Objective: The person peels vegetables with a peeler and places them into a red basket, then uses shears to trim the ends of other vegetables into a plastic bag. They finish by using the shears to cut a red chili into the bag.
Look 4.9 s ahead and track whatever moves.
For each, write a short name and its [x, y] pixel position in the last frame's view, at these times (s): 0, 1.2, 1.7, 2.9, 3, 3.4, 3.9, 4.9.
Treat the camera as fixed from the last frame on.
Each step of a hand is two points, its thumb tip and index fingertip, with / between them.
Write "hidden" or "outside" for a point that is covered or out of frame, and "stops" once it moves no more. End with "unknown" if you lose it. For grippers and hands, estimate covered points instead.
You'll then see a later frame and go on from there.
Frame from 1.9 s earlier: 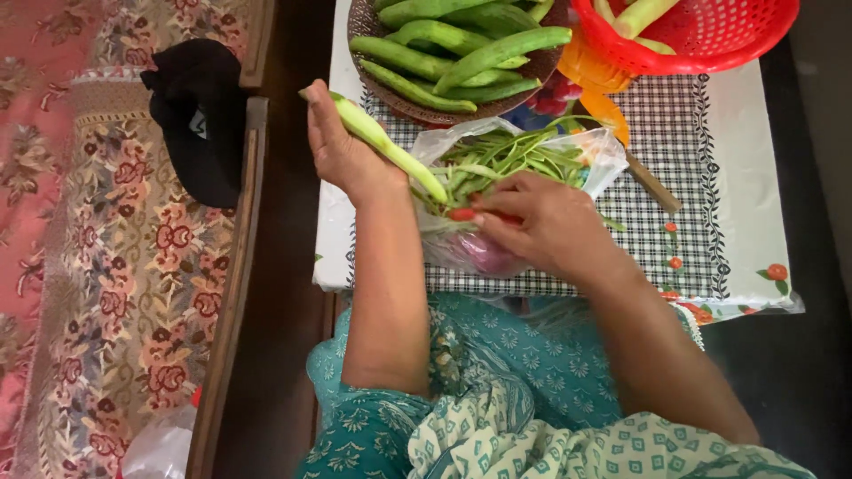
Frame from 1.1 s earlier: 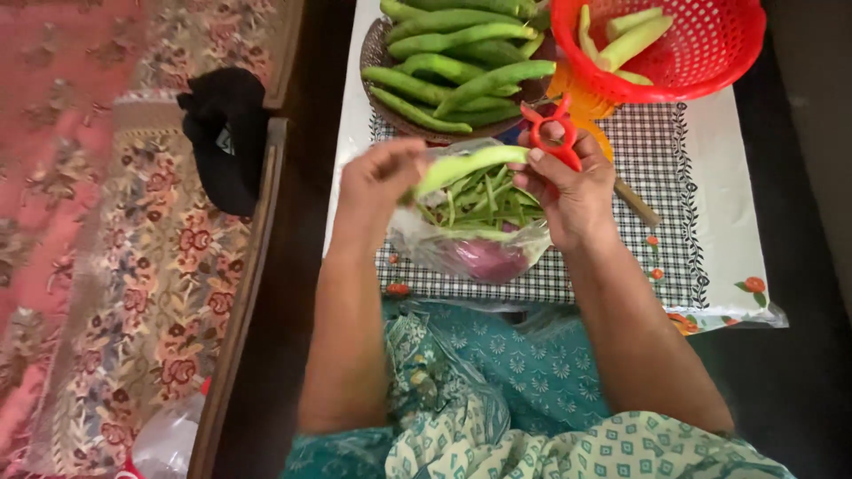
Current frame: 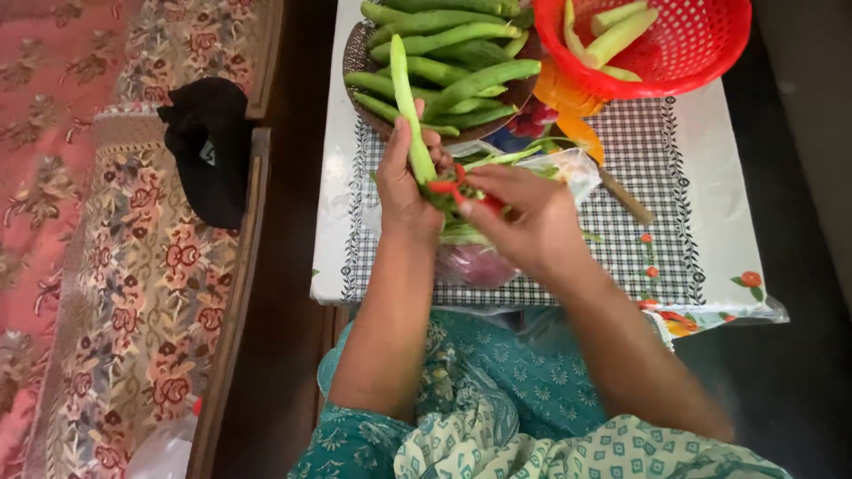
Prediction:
peeled pale green gourd: [409, 113] [396, 125] [398, 115] [370, 131] [351, 132] [407, 131] [365, 143] [355, 152]
red vegetable peeler: [459, 192] [464, 190] [442, 201] [439, 224] [445, 224] [452, 188] [440, 214] [450, 213]
left hand: [397, 123]/[418, 106] [378, 113]/[407, 101] [392, 116]/[406, 103] [348, 122]/[369, 111] [329, 122]/[347, 107] [391, 115]/[417, 108] [335, 130]/[355, 114] [317, 131]/[345, 126]
right hand: [468, 209]/[469, 179] [481, 190]/[466, 185] [452, 217]/[449, 200] [452, 234]/[448, 222] [458, 232]/[443, 221] [463, 200]/[459, 182] [453, 223]/[449, 212] [464, 224]/[462, 213]

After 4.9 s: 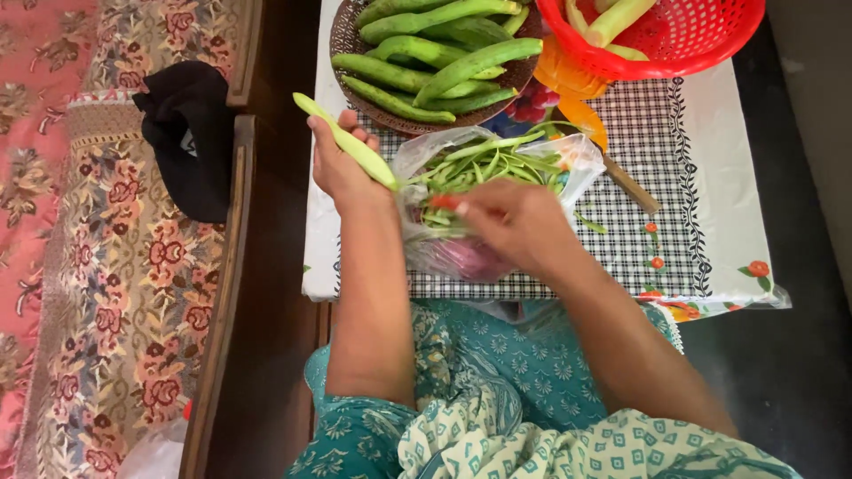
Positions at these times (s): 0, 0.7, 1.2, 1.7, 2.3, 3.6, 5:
peeled pale green gourd: [347, 141] [390, 117] [375, 119] [349, 128] [366, 122] [371, 112] [419, 150]
red vegetable peeler: [447, 202] [439, 183] [449, 174] [424, 204] [435, 185] [512, 164] [512, 164]
black-handled knife: [623, 180] [623, 180] [623, 180] [623, 180] [623, 180] hidden [503, 140]
left hand: [307, 120]/[336, 114] [375, 96]/[395, 86] [348, 92]/[380, 90] [319, 105]/[344, 99] [338, 98]/[371, 93] [386, 112]/[347, 82] [442, 139]/[414, 128]
right hand: [462, 213]/[460, 202] [450, 201]/[450, 183] [466, 184]/[455, 166] [434, 223]/[427, 201] [449, 199]/[444, 174] [558, 150]/[557, 130] [483, 181]/[481, 154]

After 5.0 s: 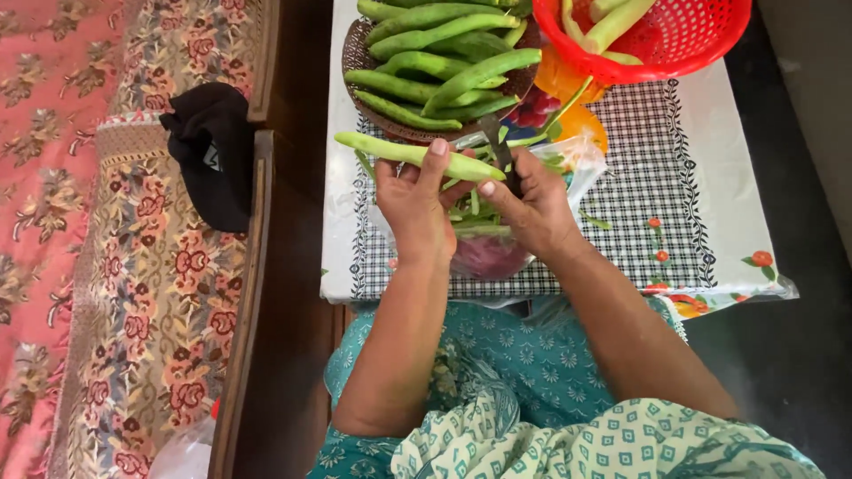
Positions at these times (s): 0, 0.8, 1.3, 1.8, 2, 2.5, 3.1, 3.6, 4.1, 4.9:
peeled pale green gourd: [419, 156] [405, 117] [493, 179] [409, 138] [394, 137] [400, 152] [411, 154] [428, 162] [447, 200] [441, 217]
black-handled knife: [498, 144] [487, 158] [600, 119] [549, 148] [504, 187] [465, 190] [466, 184] [523, 148] [543, 127] [522, 143]
left hand: [440, 144]/[414, 135] [426, 157]/[412, 127] [485, 226]/[489, 159] [413, 150]/[405, 111] [384, 139]/[392, 106] [386, 130]/[393, 133] [406, 137]/[400, 133] [463, 165]/[449, 148] [488, 187]/[465, 169] [490, 191]/[467, 174]
right hand: [482, 185]/[479, 158] [497, 179]/[508, 176] [548, 152]/[544, 134] [487, 179]/[498, 165] [455, 210]/[467, 186] [458, 222]/[474, 193] [455, 218]/[484, 186] [516, 179]/[506, 175] [521, 160]/[529, 147] [513, 165]/[518, 158]

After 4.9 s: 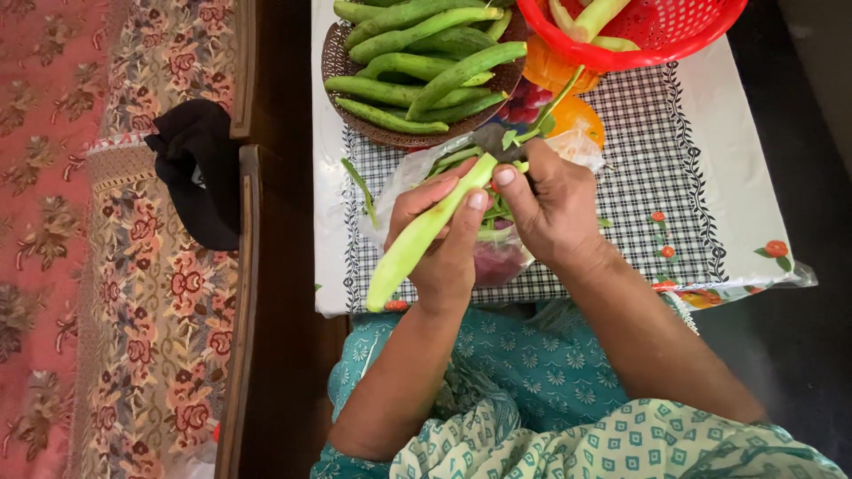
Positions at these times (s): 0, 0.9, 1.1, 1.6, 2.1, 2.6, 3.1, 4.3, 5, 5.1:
peeled pale green gourd: [429, 226] [446, 232] [442, 234] [401, 177] [393, 172] [419, 178] [429, 171] [482, 142] [519, 184] [517, 180]
black-handled knife: [503, 146] [491, 141] [472, 152] [494, 126] [490, 132] [483, 132] [507, 136] [522, 138] [476, 181] [474, 179]
left hand: [478, 194]/[453, 179] [487, 192]/[461, 173] [485, 189]/[457, 169] [422, 159]/[423, 152] [424, 171]/[420, 160] [401, 165]/[439, 147] [434, 179]/[429, 136] [458, 191]/[459, 156] [471, 218]/[478, 187] [469, 215]/[477, 181]
right hand: [501, 165]/[507, 157] [492, 169]/[506, 174] [486, 174]/[489, 196] [500, 153]/[501, 170] [512, 142]/[512, 163] [490, 164]/[507, 153] [496, 169]/[512, 158] [506, 170]/[502, 141] [478, 224]/[465, 182] [477, 216]/[467, 183]

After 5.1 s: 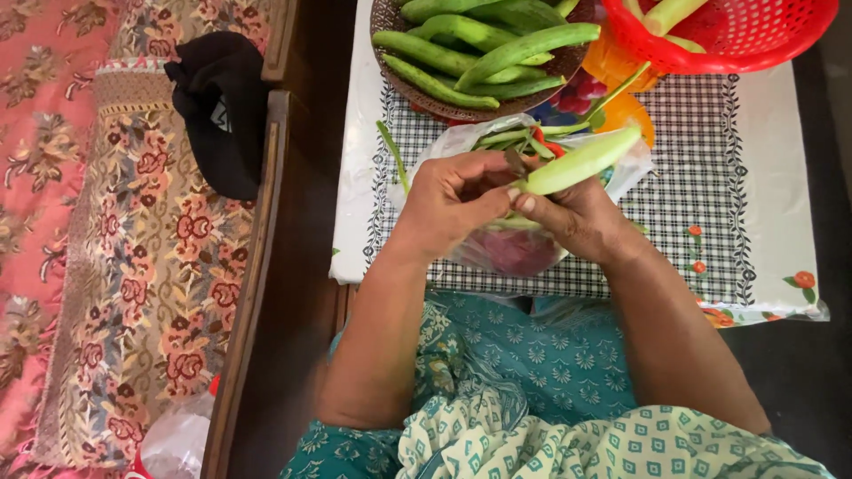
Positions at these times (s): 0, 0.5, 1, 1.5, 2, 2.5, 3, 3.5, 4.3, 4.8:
peeled pale green gourd: [566, 169] [497, 189] [492, 188] [449, 172] [445, 169] [512, 155] [509, 161] [535, 169] [529, 154] [519, 155]
black-handled knife: [516, 162] [512, 183] [637, 100] [624, 101] [599, 113] [718, 54] [565, 127] [594, 123] [554, 133] [539, 132]
peeled gourd half: hidden [571, 136] [624, 99] [600, 120] [593, 118] [705, 6] [757, 5] stops
left hand: [512, 197]/[526, 163] [490, 194]/[504, 166] [484, 191]/[501, 165] [451, 143]/[464, 120] [446, 144]/[457, 124] [509, 166]/[507, 127] [518, 176]/[500, 112] [526, 176]/[544, 147] [520, 179]/[527, 133] [515, 177]/[520, 135]
right hand: [514, 200]/[506, 165] [524, 191]/[511, 194] [613, 123]/[624, 113] [608, 135]/[628, 123] [589, 142]/[610, 124] [697, 48]/[705, 20] [548, 171]/[558, 143] [562, 152]/[554, 128] [526, 171]/[565, 137] [521, 167]/[564, 159]

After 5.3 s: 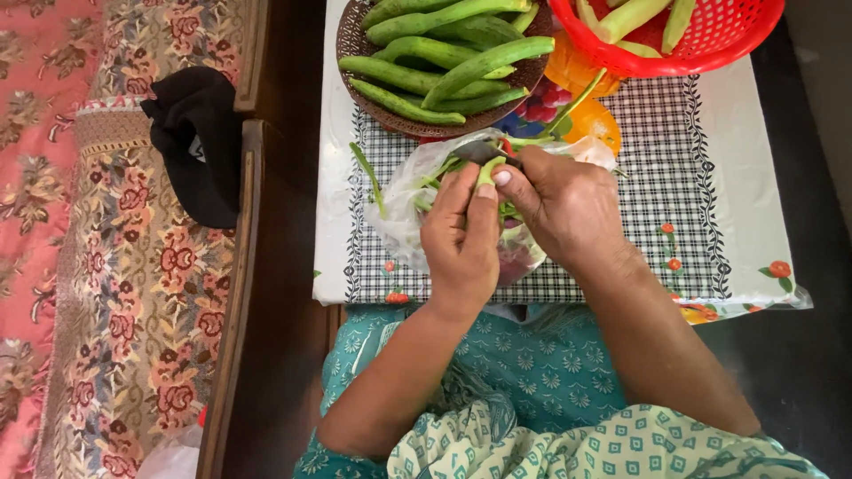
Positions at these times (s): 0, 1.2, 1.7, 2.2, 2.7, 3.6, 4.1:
peeled pale green gourd: [489, 173] [485, 173] [467, 167] [504, 169] [504, 172] [494, 185] [469, 165]
black-handled knife: [485, 153] [491, 153] [528, 121] [526, 136] [519, 143] [497, 160] [529, 125]
left hand: [488, 190]/[492, 164] [492, 181]/[489, 154] [460, 181]/[467, 138] [499, 193]/[503, 146] [498, 197]/[500, 151] [492, 193]/[502, 172] [459, 175]/[470, 130]
right hand: [498, 172]/[527, 181] [514, 164]/[516, 211] [528, 149]/[537, 166] [513, 182]/[538, 164] [504, 184]/[543, 168] [510, 187]/[499, 189] [529, 141]/[544, 152]

